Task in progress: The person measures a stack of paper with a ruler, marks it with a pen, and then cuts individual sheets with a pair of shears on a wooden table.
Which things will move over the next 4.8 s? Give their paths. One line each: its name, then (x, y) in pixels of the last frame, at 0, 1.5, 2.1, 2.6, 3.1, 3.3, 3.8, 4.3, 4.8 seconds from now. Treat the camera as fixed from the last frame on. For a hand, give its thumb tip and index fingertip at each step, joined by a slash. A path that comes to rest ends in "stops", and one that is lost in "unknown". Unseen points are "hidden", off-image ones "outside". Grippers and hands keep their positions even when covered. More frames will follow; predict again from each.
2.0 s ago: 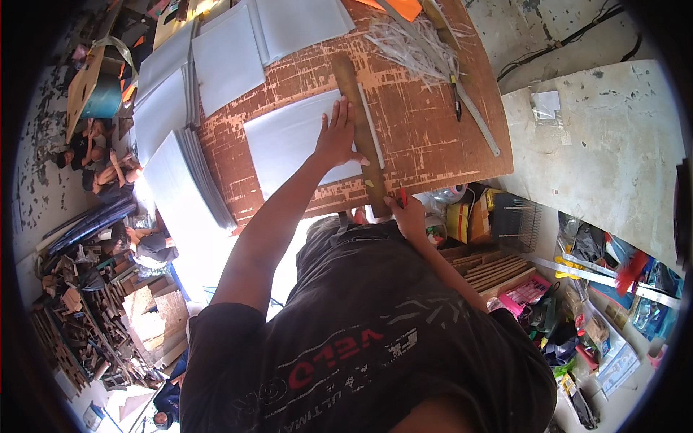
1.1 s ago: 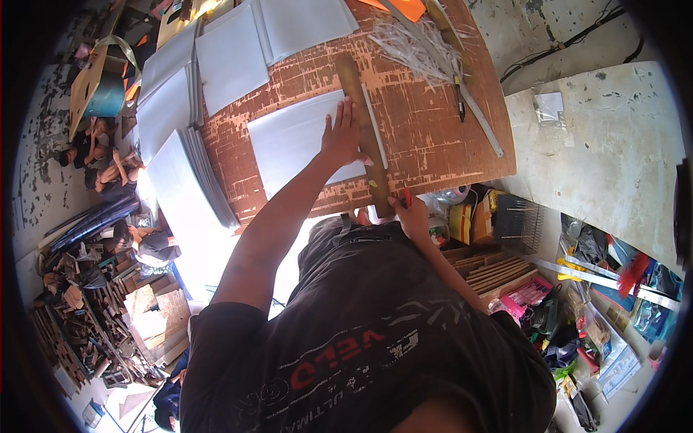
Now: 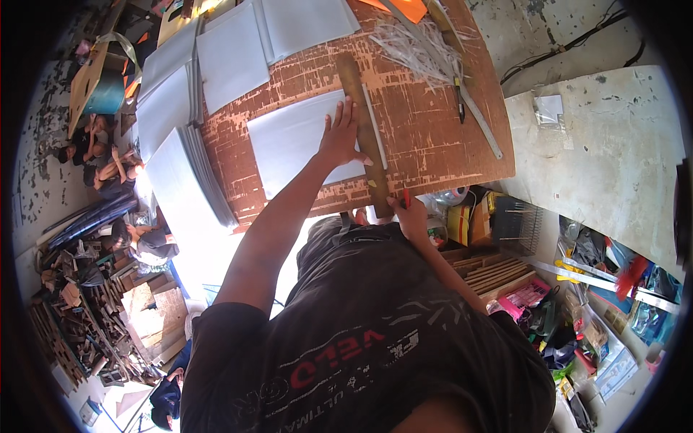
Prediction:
red utility knife: (406, 199) (436, 186) (465, 187) (458, 176) (464, 178) (460, 171) (468, 180) stops
right hand: (389, 197)/(398, 204) (424, 187)/(426, 188) (458, 182)/(455, 191) (458, 167)/(449, 172) (463, 164)/(452, 172) (463, 159)/(453, 167) (474, 167)/(462, 171) (474, 175)/(462, 181) (470, 176)/(458, 180)

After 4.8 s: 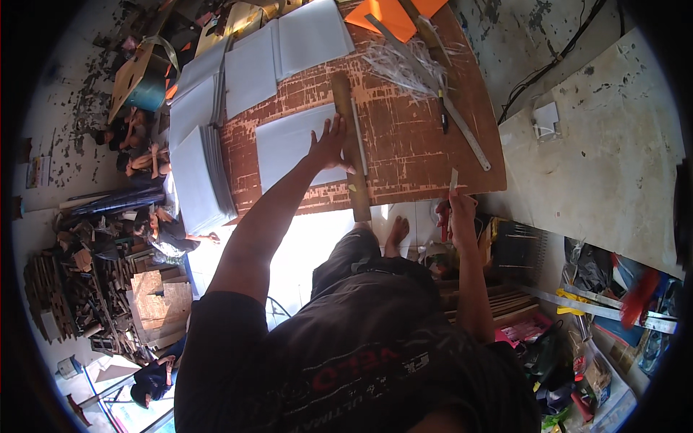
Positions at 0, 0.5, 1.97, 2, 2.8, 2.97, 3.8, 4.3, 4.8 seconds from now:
red utility knife: (449, 197) (422, 184) hidden hidden hidden hidden (379, 198) hidden hidden
right hand: (454, 188)/(443, 193) (423, 168)/(415, 176) (355, 114)/(366, 116) (355, 114)/(367, 117) (365, 128)/(373, 130) (368, 145)/(376, 144) (379, 202)/(387, 206) (363, 113)/(372, 115) (355, 113)/(366, 116)

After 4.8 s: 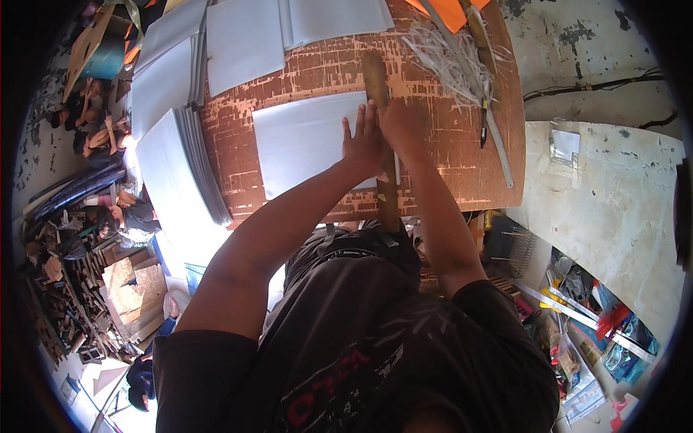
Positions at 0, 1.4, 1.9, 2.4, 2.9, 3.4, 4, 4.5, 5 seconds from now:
red utility knife: hidden (411, 176) (410, 185) (408, 194) (406, 202) hidden hidden hidden hidden
right hand: (384, 103)/(392, 106) (409, 178)/(415, 176) (383, 102)/(392, 103) (391, 132)/(398, 134) (405, 205)/(411, 205) (386, 100)/(395, 105) (390, 125)/(397, 127) (390, 100)/(398, 105) (389, 107)/(394, 110)

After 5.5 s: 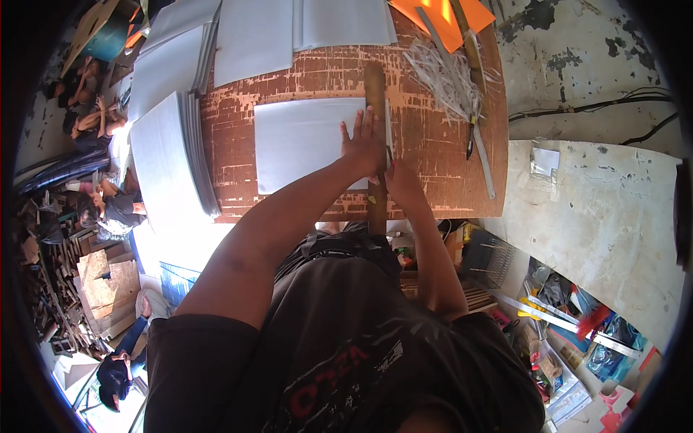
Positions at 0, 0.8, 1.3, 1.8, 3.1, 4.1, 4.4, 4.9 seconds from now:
long brown ruler: (377, 146) (375, 147) (377, 146) (379, 143) (432, 143) (440, 127) (434, 127) (431, 123)
red utility knife: (390, 160) (431, 126) (411, 185) (400, 192) (441, 196) (451, 179) (447, 173) (451, 162)
white paper sheet: (316, 145) (306, 149) (302, 152) (302, 163) (140, 80) (135, 84) stops
white paper sheet: (166, 159) (166, 159) (166, 159) (166, 159) (166, 159) (161, 166) (158, 169) (160, 118)
thin white paper offcuts: (390, 135) (414, 157) hidden hidden hidden hidden hidden hidden
left hand: (372, 178)/(373, 114) (372, 176)/(372, 112) (356, 124)/(346, 99) (327, 123)/(314, 96) (156, 99)/(152, 101) (192, 112)/(167, 110) (178, 116)/(168, 114) (136, 113)/(134, 103)
right hand: (389, 165)/(393, 162) (430, 126)/(439, 126) (396, 182)/(410, 180) (384, 198)/(402, 190) (430, 195)/(438, 191) (440, 176)/(446, 176) (437, 169)/(445, 168) (444, 159)/(459, 158)

